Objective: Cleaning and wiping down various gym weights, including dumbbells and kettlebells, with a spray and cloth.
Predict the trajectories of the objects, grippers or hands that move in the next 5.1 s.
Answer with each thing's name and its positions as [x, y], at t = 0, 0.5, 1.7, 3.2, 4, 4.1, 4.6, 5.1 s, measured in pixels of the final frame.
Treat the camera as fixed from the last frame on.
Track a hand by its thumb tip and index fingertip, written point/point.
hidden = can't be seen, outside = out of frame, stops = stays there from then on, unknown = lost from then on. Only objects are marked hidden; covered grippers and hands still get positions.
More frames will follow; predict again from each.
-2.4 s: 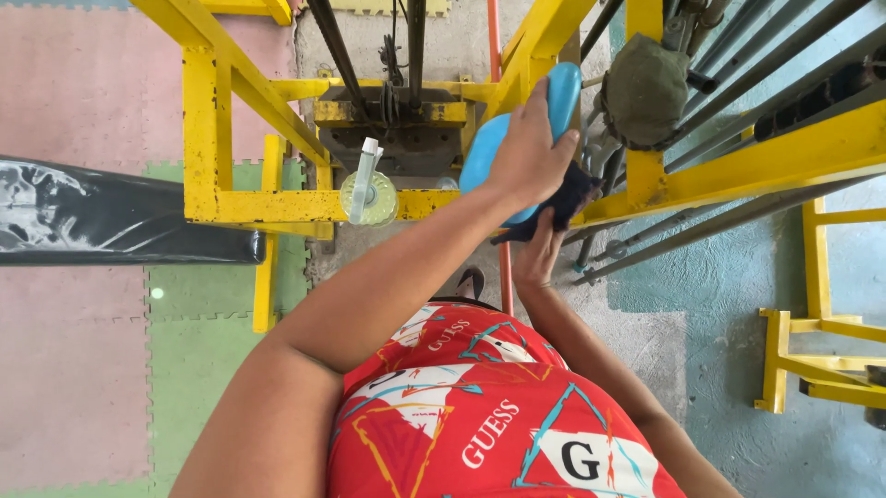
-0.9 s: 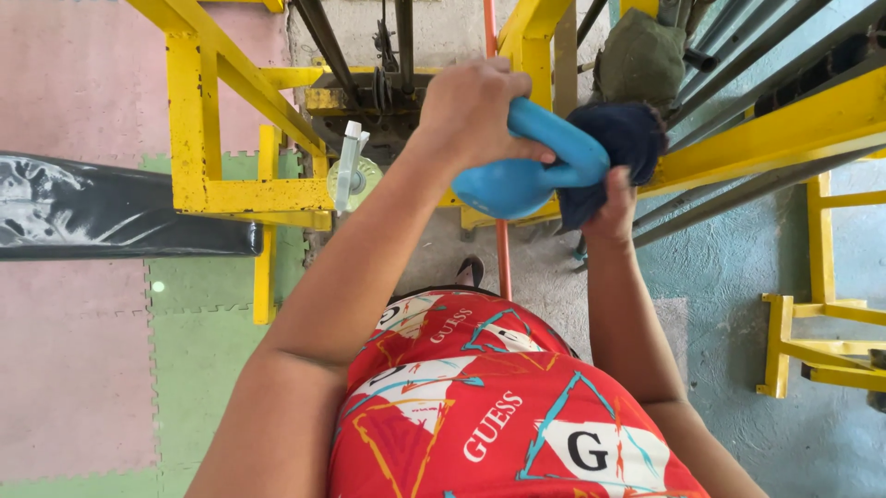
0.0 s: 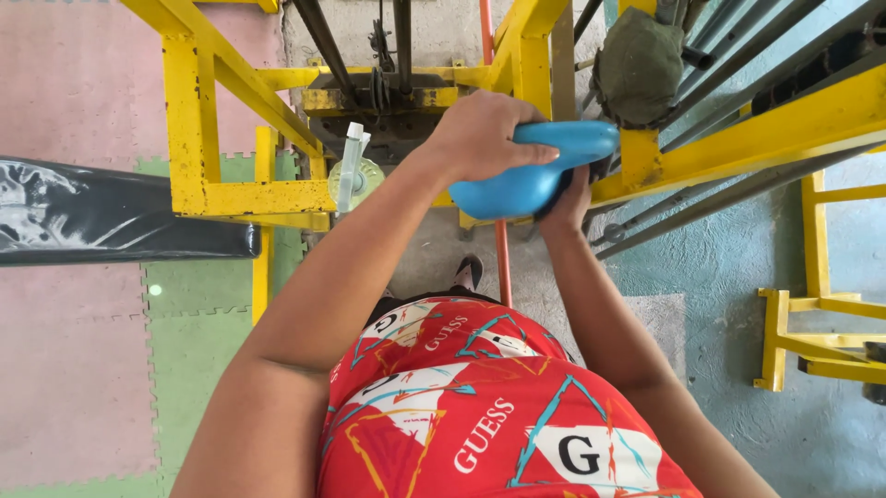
blue kettlebell: [526, 169] [535, 125] [507, 151] [533, 184] [548, 145] [551, 143] [538, 156] [545, 144]
dark navy cloth: [565, 187] [541, 178] [577, 204] [581, 182] [525, 198] [509, 210] [452, 110] [503, 219]
left hand: [552, 159]/[539, 130] [558, 131]/[541, 87] [576, 146]/[514, 98] [560, 194]/[542, 135] [585, 150]/[542, 122] [583, 153]/[542, 122] [574, 150]/[550, 111] [580, 155]/[550, 124]
right hand: [584, 155]/[562, 138] [498, 207]/[520, 178] [515, 227]/[545, 204] [604, 186]/[587, 159] [494, 217]/[529, 191] [496, 208]/[528, 168] [482, 152]/[487, 115] [484, 206]/[506, 170]

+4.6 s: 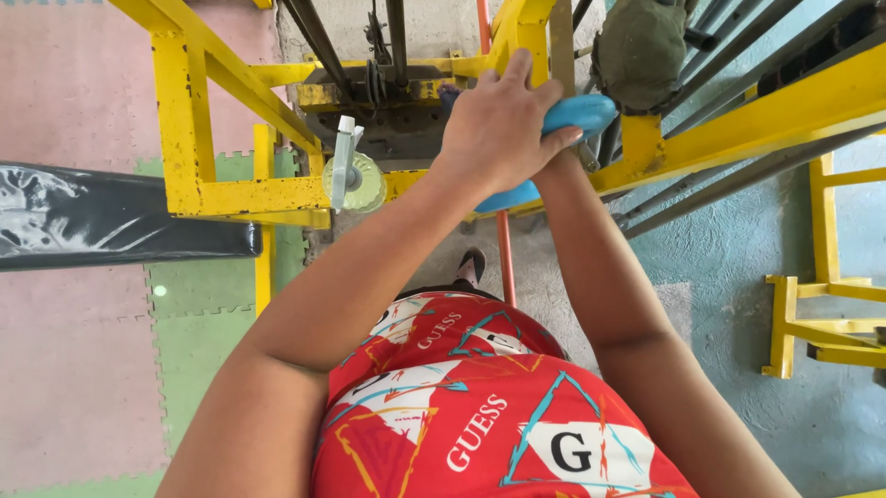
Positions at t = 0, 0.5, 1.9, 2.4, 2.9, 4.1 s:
blue kettlebell: [540, 144] [548, 132] [502, 158] [509, 163] [498, 165] [491, 180]
dark navy cloth: [451, 100] [506, 211] [574, 111] [564, 100] [497, 165] [566, 124]
left hand: [577, 136]/[552, 97] [584, 142]/[552, 111] [506, 201]/[504, 155] [506, 192]/[499, 158] [483, 223]/[465, 208] [452, 240]/[447, 231]
right hand: [483, 143]/[487, 104] [486, 198]/[508, 160] [522, 132]/[540, 117] [523, 128]/[530, 111] [502, 187]/[495, 141] [553, 120]/[551, 111]

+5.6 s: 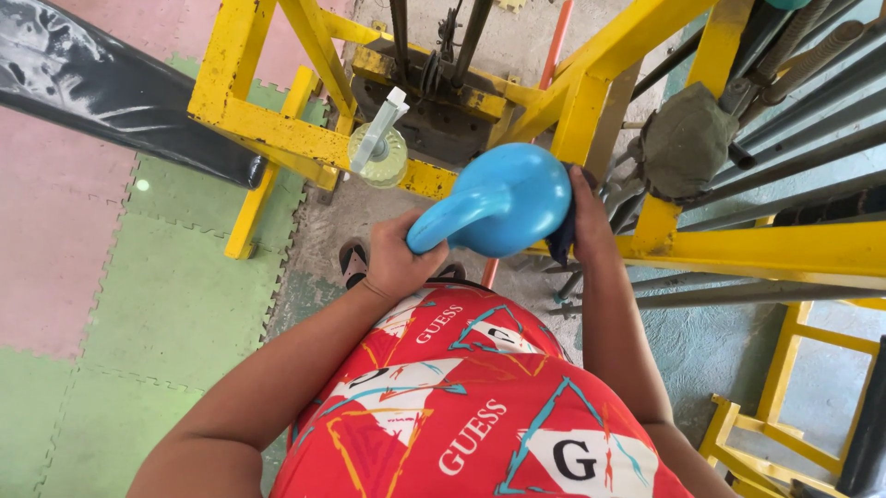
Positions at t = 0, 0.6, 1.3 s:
dark navy cloth: [565, 228] [574, 176] [516, 222]
left hand: [443, 239]/[441, 223] [445, 240]/[444, 226] [481, 258]/[470, 231]
right hand: [580, 170]/[554, 171] [577, 161]/[559, 157] [507, 256]/[508, 198]

